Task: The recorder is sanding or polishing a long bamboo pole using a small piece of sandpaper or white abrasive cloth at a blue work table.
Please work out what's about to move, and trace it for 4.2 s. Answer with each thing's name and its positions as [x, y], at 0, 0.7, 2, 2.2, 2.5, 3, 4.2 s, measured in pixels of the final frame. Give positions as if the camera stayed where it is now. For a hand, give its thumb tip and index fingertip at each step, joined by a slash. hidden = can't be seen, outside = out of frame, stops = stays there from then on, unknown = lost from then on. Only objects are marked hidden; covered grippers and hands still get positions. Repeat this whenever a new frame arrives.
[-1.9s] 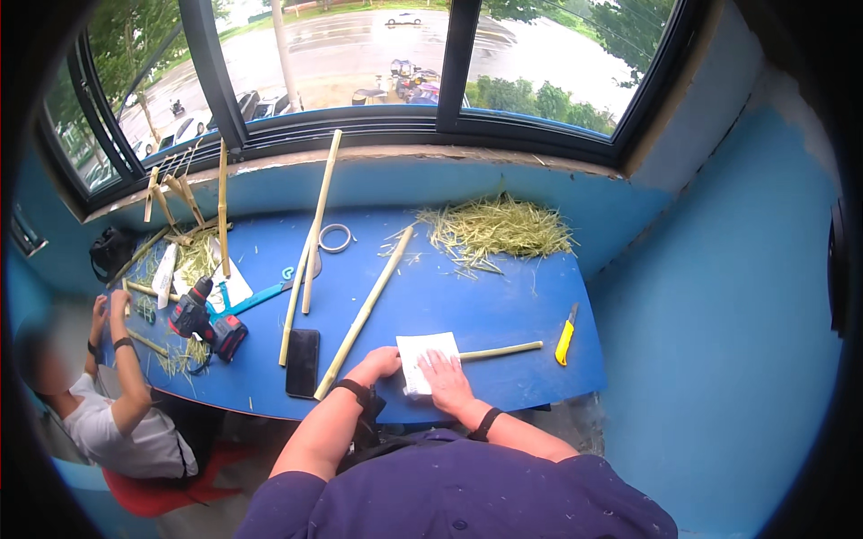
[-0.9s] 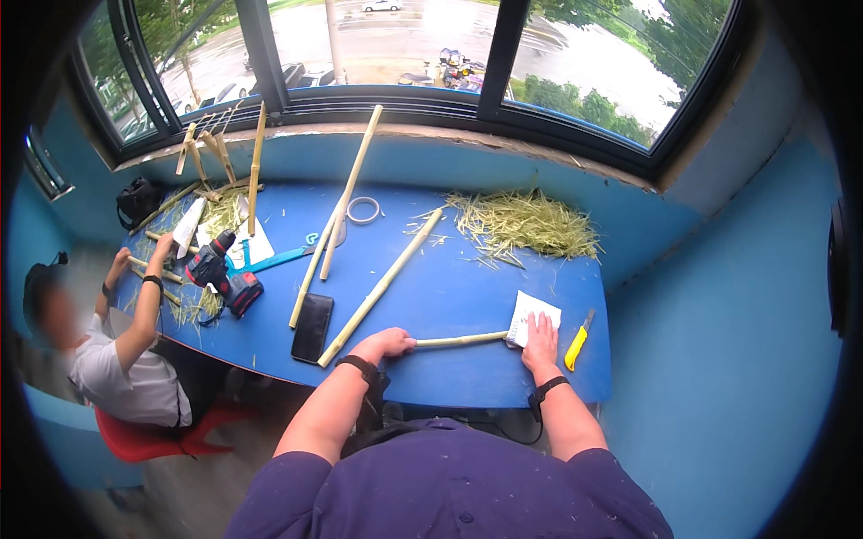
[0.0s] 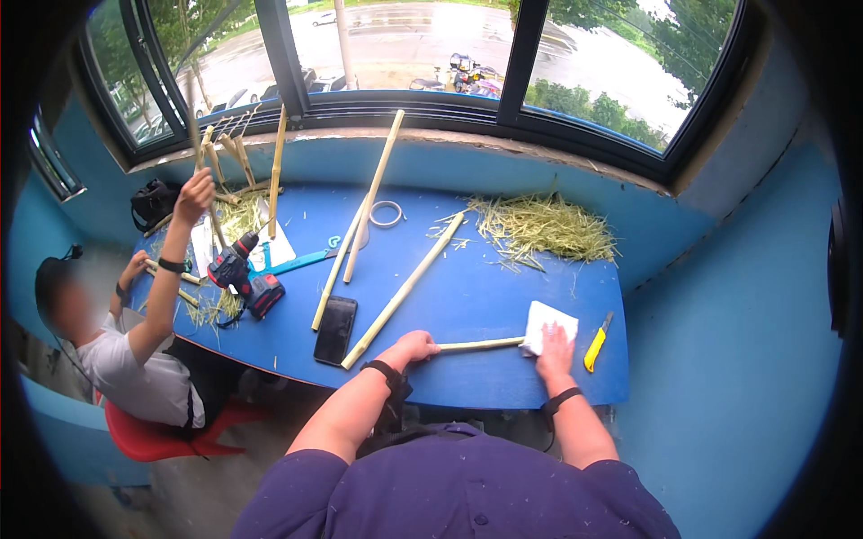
white sandpaper sheet: [550, 330] [560, 322] [560, 324] [560, 324] [529, 333] [524, 333] [463, 347]
right hand: [542, 351]/[542, 325] [554, 343]/[559, 317] [555, 346]/[558, 319] [556, 347]/[559, 318] [522, 354]/[527, 328] [521, 355]/[520, 328] [462, 368]/[455, 344]

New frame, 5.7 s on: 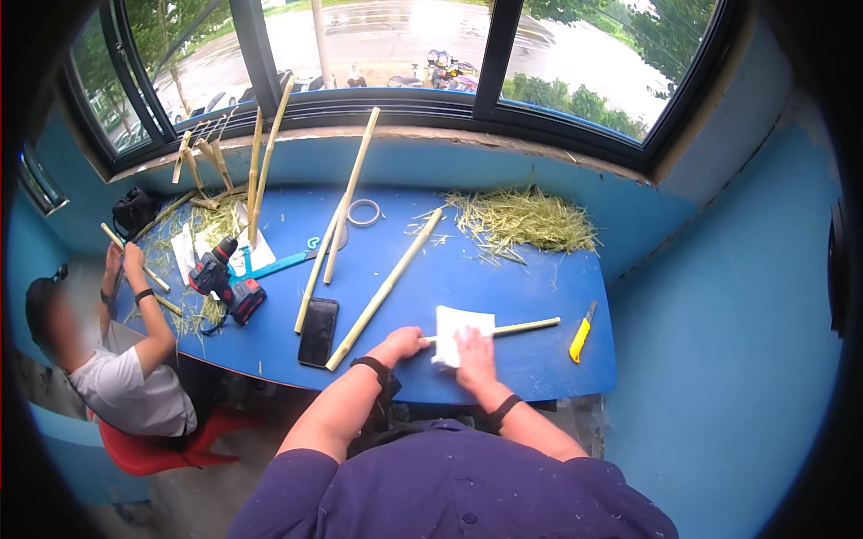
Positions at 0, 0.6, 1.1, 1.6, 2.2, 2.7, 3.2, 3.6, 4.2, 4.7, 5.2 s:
short bamboo pole: [496, 331] [481, 333] [482, 328] [480, 335] [481, 340] [479, 339] [482, 345] [491, 341] [478, 338] stops
white sandpaper sheet: [462, 336] [549, 315] [548, 310] [540, 322] [521, 327] [544, 321] [534, 330] [453, 348] [534, 322] [509, 331] [522, 329]
right hand: [463, 360]/[457, 332] [544, 338]/[544, 311] [544, 333]/[544, 305] [533, 344]/[537, 316] [515, 346]/[514, 323] [540, 342]/[543, 314] [524, 351]/[531, 325] [458, 368]/[448, 344] [535, 344]/[535, 316] [498, 351]/[510, 327] [518, 345]/[520, 323]

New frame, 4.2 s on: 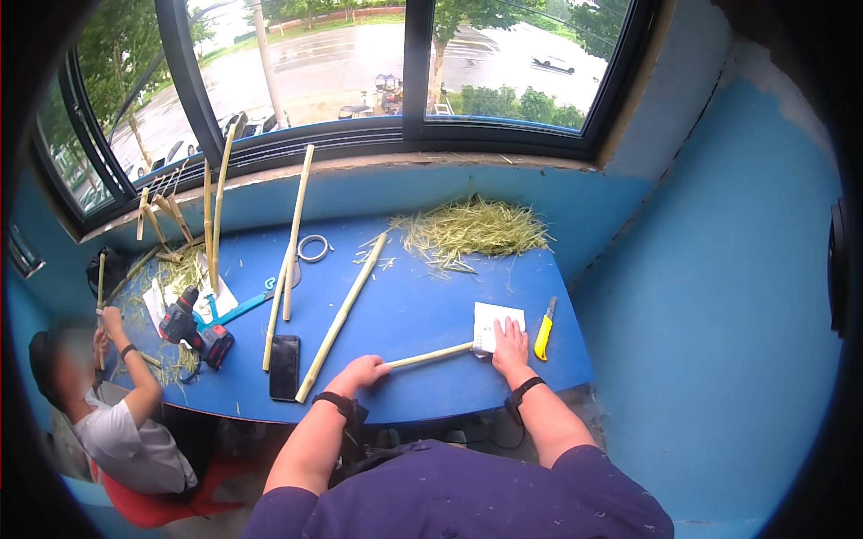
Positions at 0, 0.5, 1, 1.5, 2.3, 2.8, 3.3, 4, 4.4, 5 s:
white sandpaper sheet: [498, 329] [473, 342] [486, 337] [515, 323] [448, 349] [467, 337] [465, 343] [463, 349] [463, 353] [391, 397]
left hand: [388, 370]/[382, 368] [390, 371]/[386, 369] [385, 370]/[381, 371] [384, 367]/[380, 369] [382, 370]/[377, 369] [377, 374]/[371, 370] [378, 379]/[373, 373] [372, 378]/[374, 370] [370, 383]/[376, 373] [363, 366]/[361, 358]
right hand: [502, 350]/[498, 323] [465, 363]/[473, 338] [485, 354]/[482, 332] [517, 345]/[516, 317] [442, 365]/[444, 344] [473, 357]/[464, 330] [474, 361]/[462, 341] [478, 359]/[462, 342] [486, 365]/[465, 349] [382, 401]/[373, 395]

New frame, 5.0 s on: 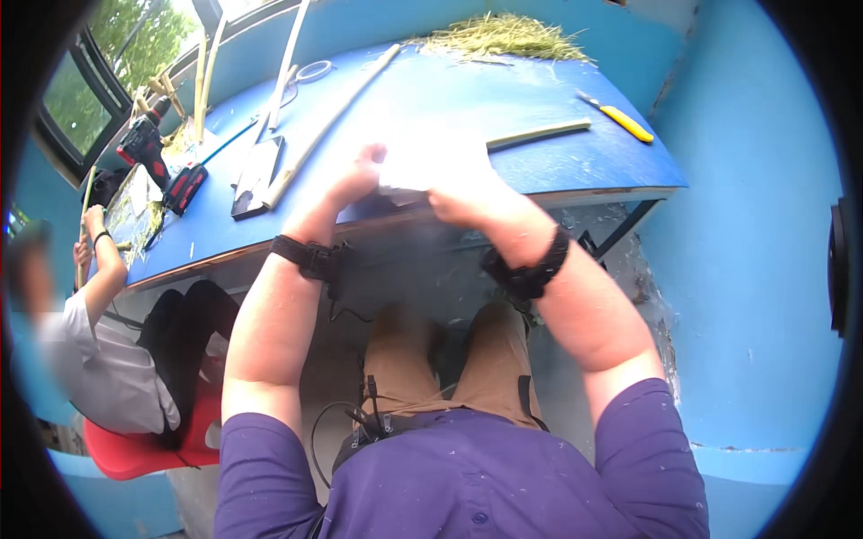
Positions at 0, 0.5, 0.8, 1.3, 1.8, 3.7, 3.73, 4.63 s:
short bamboo pole: [496, 143] [506, 149] [503, 150] [503, 143] [487, 144] [503, 158] [505, 159] [493, 163]
white sandpaper sheet: [429, 159] [587, 135] [587, 137] [438, 156] [577, 136] [581, 158] [579, 160] [540, 155]
left hand: [387, 165]/[386, 158] [422, 175]/[419, 165] [421, 169]/[402, 173] [392, 154]/[392, 159] [408, 157]/[396, 168] [409, 182]/[396, 177] [409, 183]/[396, 179] [466, 212]/[452, 196]
right hand: [414, 170]/[398, 157] [589, 146]/[582, 130] [584, 149]/[577, 132] [440, 180]/[432, 164] [573, 154]/[566, 133] [582, 179]/[576, 150] [575, 182]/[569, 151] [545, 175]/[536, 148]

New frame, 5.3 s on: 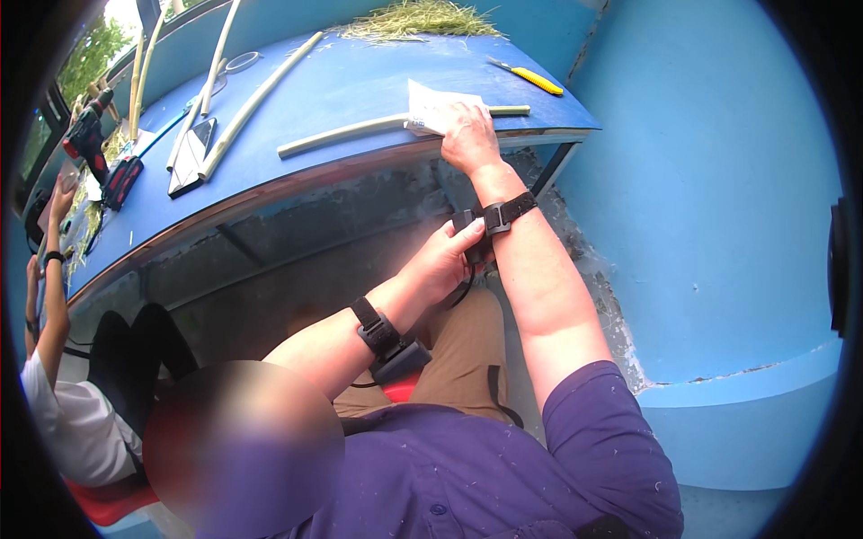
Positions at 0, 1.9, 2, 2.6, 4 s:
white sandpaper sheet: [442, 109] [411, 118] [429, 115] [486, 107] [509, 111]
left hand: [478, 222]/[490, 224] [327, 143]/[323, 134] [328, 143]/[324, 136] [327, 143]/[322, 136] [318, 146]/[312, 141]
right hand: [446, 127]/[439, 105] [427, 150]/[403, 118] [443, 146]/[420, 114] [481, 138]/[479, 105] [507, 134]/[503, 104]

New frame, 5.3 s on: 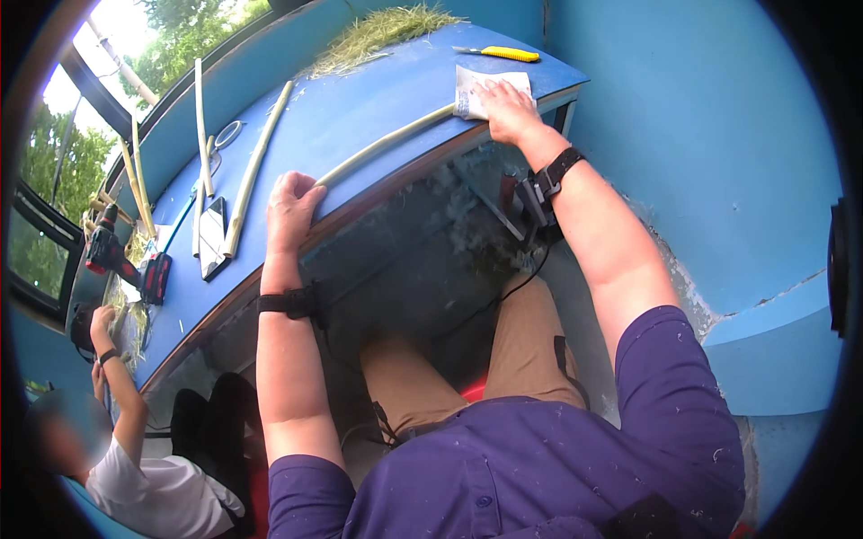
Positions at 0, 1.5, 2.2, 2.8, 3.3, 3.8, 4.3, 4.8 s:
short bamboo pole: [402, 133] [360, 148] [391, 137] [392, 136] [408, 124] [358, 142] [358, 152] hidden
white sandpaper sheet: [491, 93] hidden [467, 93] [481, 90] [367, 153] [354, 158] [340, 163] [325, 169]
left hand: [319, 191]/[310, 187] [310, 182]/[307, 179] [311, 190]/[306, 189] [319, 190]/[310, 184] [317, 193]/[312, 191] [302, 177]/[298, 180] [321, 183]/[313, 180] [307, 184]/[297, 173]
right hand: [494, 113]/[476, 84] [428, 113]/[416, 108] [472, 106]/[458, 92] [488, 106]/[467, 86] [373, 179]/[364, 162] [466, 83]/[439, 76] [470, 82]/[448, 71] [341, 165]/[330, 146]

